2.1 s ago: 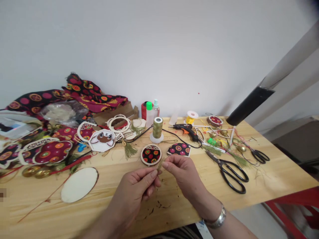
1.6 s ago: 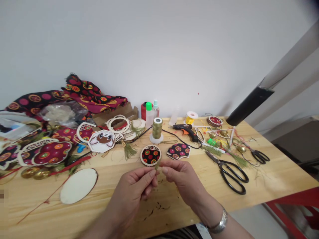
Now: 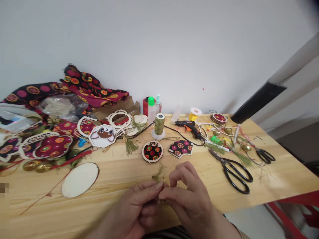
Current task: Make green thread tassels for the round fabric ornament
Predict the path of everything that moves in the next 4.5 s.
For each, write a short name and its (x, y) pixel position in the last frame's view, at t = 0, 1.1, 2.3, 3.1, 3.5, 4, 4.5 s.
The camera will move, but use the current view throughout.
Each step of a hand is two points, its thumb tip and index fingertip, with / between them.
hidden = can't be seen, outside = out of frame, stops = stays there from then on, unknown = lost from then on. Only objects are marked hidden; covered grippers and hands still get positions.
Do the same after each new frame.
green thread bundle: (160, 183) (155, 185) (164, 81) (150, 182) (151, 178) (152, 179) (152, 183)
large black scissors: (231, 169) (231, 169) (231, 169) (231, 169) (229, 166) (238, 172) (191, 204)
left hand: (163, 183)/(161, 190) (156, 165)/(159, 165) (166, 75)/(171, 69) (156, 178)/(157, 186) (153, 177)/(156, 180) (155, 178)/(157, 181) (153, 185)/(159, 182)
right hand: (171, 191)/(161, 200) (158, 225)/(160, 231) (164, 194)/(157, 172) (181, 168)/(176, 170) (233, 172)/(234, 164) (237, 178)/(235, 169) (185, 224)/(195, 212)

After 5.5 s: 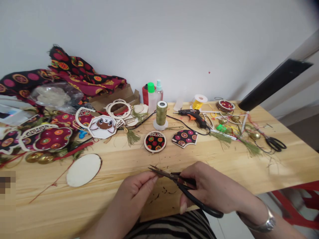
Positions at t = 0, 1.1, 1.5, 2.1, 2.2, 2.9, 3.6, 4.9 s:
green thread bundle: (157, 175) (156, 168) (158, 175) (156, 173) (154, 177) (160, 172) (158, 172) (150, 167)
large black scissors: (185, 187) (224, 163) (226, 164) stops
left hand: (157, 177)/(167, 173) (157, 167)/(162, 169) (159, 175)/(164, 179) (153, 165)/(158, 177) (151, 163)/(160, 172) (164, 177)/(161, 186) (161, 172)/(160, 181) (151, 168)/(152, 172)
right hand: (182, 199)/(189, 199) (226, 163)/(226, 164) (163, 189)/(150, 171) (162, 176)/(159, 182) (162, 173)/(161, 180) (165, 173)/(163, 179) (161, 175)/(162, 176) (179, 155)/(179, 159)

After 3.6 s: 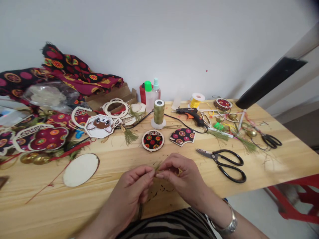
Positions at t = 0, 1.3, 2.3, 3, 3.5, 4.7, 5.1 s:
green thread bundle: (156, 170) (147, 166) (153, 162) (158, 165) (158, 163) (154, 160) (148, 146)
left hand: (158, 170)/(158, 179) (148, 166)/(149, 171) (156, 161)/(160, 167) (157, 165)/(162, 174) (159, 164)/(163, 174) (156, 162)/(161, 169) (147, 148)/(151, 146)
right hand: (158, 174)/(159, 174) (177, 153)/(177, 158) (179, 148)/(174, 148) (164, 159)/(167, 166) (160, 163)/(160, 166) (167, 152)/(166, 159) (160, 147)/(151, 143)

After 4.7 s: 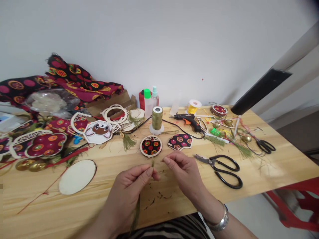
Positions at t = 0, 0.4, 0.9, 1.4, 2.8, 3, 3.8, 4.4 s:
green thread bundle: (152, 166) (146, 153) (139, 147) (135, 150) hidden hidden (151, 181) (145, 168)
left hand: (154, 169)/(159, 176) (146, 155)/(149, 152) (141, 147)/(140, 135) unknown
right hand: (165, 159)/(164, 165) (158, 153)/(149, 150) (141, 154)/(132, 162) (146, 153)/(143, 157) outside unknown

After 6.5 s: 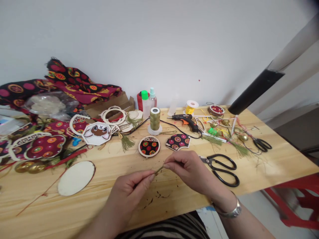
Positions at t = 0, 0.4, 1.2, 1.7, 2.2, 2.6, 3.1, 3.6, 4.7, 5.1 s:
green thread bundle: (158, 171) (155, 169) (155, 177) (156, 174) (156, 173) (154, 177) (155, 178) (155, 174) (145, 170) (146, 179)
left hand: (155, 177)/(161, 171) (152, 174)/(155, 171) (154, 178)/(161, 173) (153, 179)/(160, 173) (152, 178)/(157, 174) (154, 179)/(160, 179) (153, 181)/(156, 188) (150, 182)/(151, 193) (153, 172)/(151, 159) (146, 167)/(150, 156)
right hand: (166, 164)/(164, 169) (183, 145)/(177, 141) (160, 174)/(153, 176) (165, 167)/(163, 171) (166, 165)/(164, 171) (154, 188)/(144, 166) (160, 173)/(157, 179) (165, 166)/(164, 171) (159, 178)/(156, 185) (162, 177)/(159, 186)

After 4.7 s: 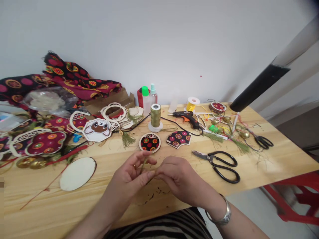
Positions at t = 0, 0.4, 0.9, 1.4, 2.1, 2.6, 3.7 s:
green thread bundle: (146, 166) (147, 175) (149, 164) (150, 167) (149, 170) (148, 170) (140, 162)
large black scissors: (217, 163) (217, 163) (217, 163) (217, 163) (217, 163) (217, 163) (192, 188)
left hand: (153, 168)/(152, 155) (147, 163)/(151, 152) (157, 176)/(166, 174) (155, 184)/(162, 184) (155, 182)/(159, 184) (153, 174)/(152, 179) (144, 163)/(144, 165)
right hand: (160, 174)/(157, 181) (162, 173)/(160, 182) (162, 177)/(160, 183) (160, 181)/(158, 187) (161, 175)/(155, 184) (199, 154)/(195, 149) (193, 214)/(178, 195)

